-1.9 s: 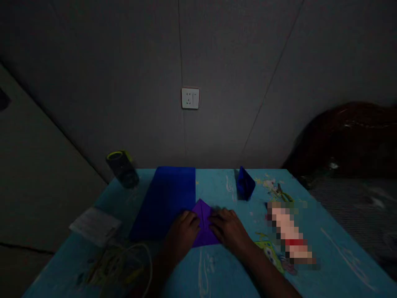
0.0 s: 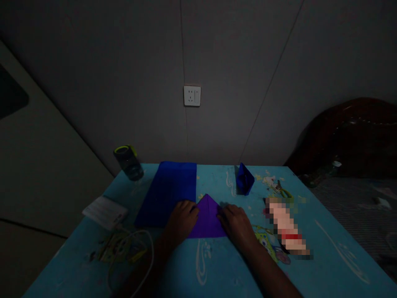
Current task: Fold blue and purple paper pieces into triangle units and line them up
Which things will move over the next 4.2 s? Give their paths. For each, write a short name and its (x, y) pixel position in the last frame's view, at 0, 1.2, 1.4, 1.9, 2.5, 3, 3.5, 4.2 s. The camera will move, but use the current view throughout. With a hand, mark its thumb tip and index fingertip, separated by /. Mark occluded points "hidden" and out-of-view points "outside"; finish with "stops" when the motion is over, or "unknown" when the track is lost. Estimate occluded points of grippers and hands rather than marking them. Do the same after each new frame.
purple folded paper: (207, 219) (208, 207) (207, 205) (211, 208) (213, 201) (213, 200) (214, 201) (212, 204)
left hand: (196, 216)/(199, 215) (195, 209)/(194, 202) (195, 208)/(194, 201) (194, 210)/(194, 205) (187, 201)/(182, 190) (189, 201)/(187, 193) (188, 203)/(188, 200) (189, 207)/(188, 201)
right hand: (220, 215)/(220, 216) (233, 205)/(231, 199) (233, 204)/(232, 197) (234, 204)/(232, 199) (235, 204)/(233, 209) (234, 203)/(232, 207) (237, 205)/(235, 204) (238, 206)/(236, 202)

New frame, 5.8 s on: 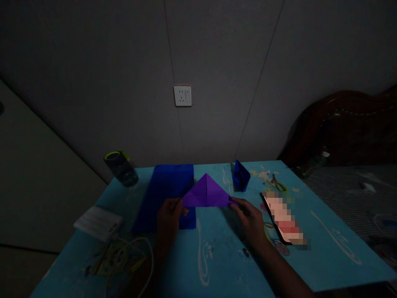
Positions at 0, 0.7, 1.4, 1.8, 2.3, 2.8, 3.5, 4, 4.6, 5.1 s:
purple folded paper: (207, 194) (209, 196) (210, 187) (212, 191) (207, 196) (228, 183) (224, 186) (221, 189) (220, 191) (218, 191)
left hand: (183, 200)/(180, 202) (190, 209)/(189, 203) (218, 214)/(223, 202) (202, 213)/(205, 199) (198, 204)/(200, 204) (176, 203)/(191, 192) (166, 208)/(188, 189) (109, 230)/(136, 202) (106, 236)/(108, 225) (184, 223)/(183, 204)
right hand: (231, 206)/(229, 200) (234, 206)/(231, 203) (222, 205)/(218, 199) (225, 201)/(220, 202) (221, 205)/(217, 203) (239, 196)/(236, 198) (237, 197)/(236, 203) (236, 199)/(235, 207) (234, 201)/(233, 207) (233, 203)/(238, 191)

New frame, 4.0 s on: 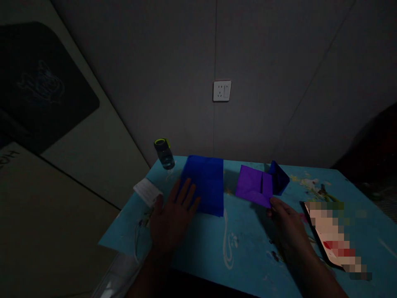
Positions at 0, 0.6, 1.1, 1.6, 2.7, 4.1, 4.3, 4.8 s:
purple folded paper: (254, 186) (253, 187) (250, 187) (240, 191) (243, 208) (264, 191) (262, 191) (256, 193)
left hand: (162, 195)/(180, 179) (153, 202)/(154, 194) (214, 208)/(214, 191) (233, 204)/(234, 191) (233, 205)/(234, 193) (202, 185)/(217, 175) (200, 185)/(220, 177) (201, 185)/(226, 182)
right hand: (270, 199)/(268, 206) (269, 200)/(265, 206) (267, 201)/(273, 192) (258, 206)/(254, 203) (258, 208)/(258, 209) (282, 198)/(280, 194) (280, 198)/(278, 195) (273, 208)/(273, 206)

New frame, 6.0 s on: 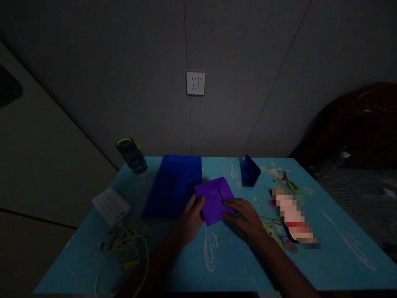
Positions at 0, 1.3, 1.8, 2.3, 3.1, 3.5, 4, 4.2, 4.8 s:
purple folded paper: (215, 200) (225, 201) (237, 192) (232, 198) (218, 204) (217, 203) (216, 196) (219, 182) (217, 193)
left hand: (203, 196)/(207, 187) (207, 198)/(213, 193) unknown
right hand: (229, 217)/(221, 215) (235, 200)/(232, 195) (246, 195)/(244, 190) (244, 199)/(239, 193) (233, 212)/(220, 205) (230, 215)/(218, 206) (225, 200)/(218, 193) (226, 194)/(223, 184) (220, 207)/(220, 191)

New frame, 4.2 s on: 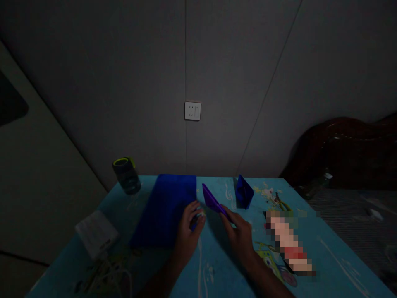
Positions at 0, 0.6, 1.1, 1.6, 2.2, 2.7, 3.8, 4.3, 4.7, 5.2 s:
purple folded paper: (214, 204) (212, 217) (218, 224) (218, 221) (213, 218) (215, 221) (216, 232) (217, 236) (215, 219) (215, 224)
left hand: (204, 216)/(197, 203) (212, 228)/(208, 209) (214, 235)/(216, 215) (212, 229)/(214, 213) (199, 215)/(205, 211) (212, 228)/(208, 223) (215, 240)/(211, 225) (213, 233)/(211, 224) (199, 215)/(194, 210) (207, 232)/(207, 215)
right hand: (221, 218)/(218, 207) (215, 233)/(215, 215) (219, 242)/(219, 220) (226, 229)/(222, 214) (224, 231)/(217, 221) (224, 228)/(220, 225) (223, 228)/(220, 216) (222, 227)/(222, 227) (236, 216)/(236, 213) (240, 218)/(240, 216)

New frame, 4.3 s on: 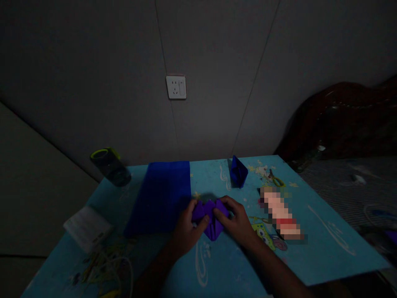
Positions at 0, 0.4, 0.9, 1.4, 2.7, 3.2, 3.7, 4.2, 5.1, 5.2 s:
purple folded paper: (211, 218) (208, 202) (207, 207) (205, 209) (196, 208) (193, 203) (188, 203) (209, 228) stops
left hand: (207, 215)/(205, 207) (190, 200)/(186, 195) (199, 216)/(199, 198) (207, 216)/(205, 199) unknown
right hand: (215, 209)/(215, 208) (229, 197)/(229, 194) (233, 198)/(234, 196) (214, 218)/(210, 208) (210, 212)/(212, 226) (205, 221)/(202, 231) (202, 225)/(197, 237) (225, 196)/(213, 197) (226, 200)/(224, 194) (226, 199)/(224, 194)

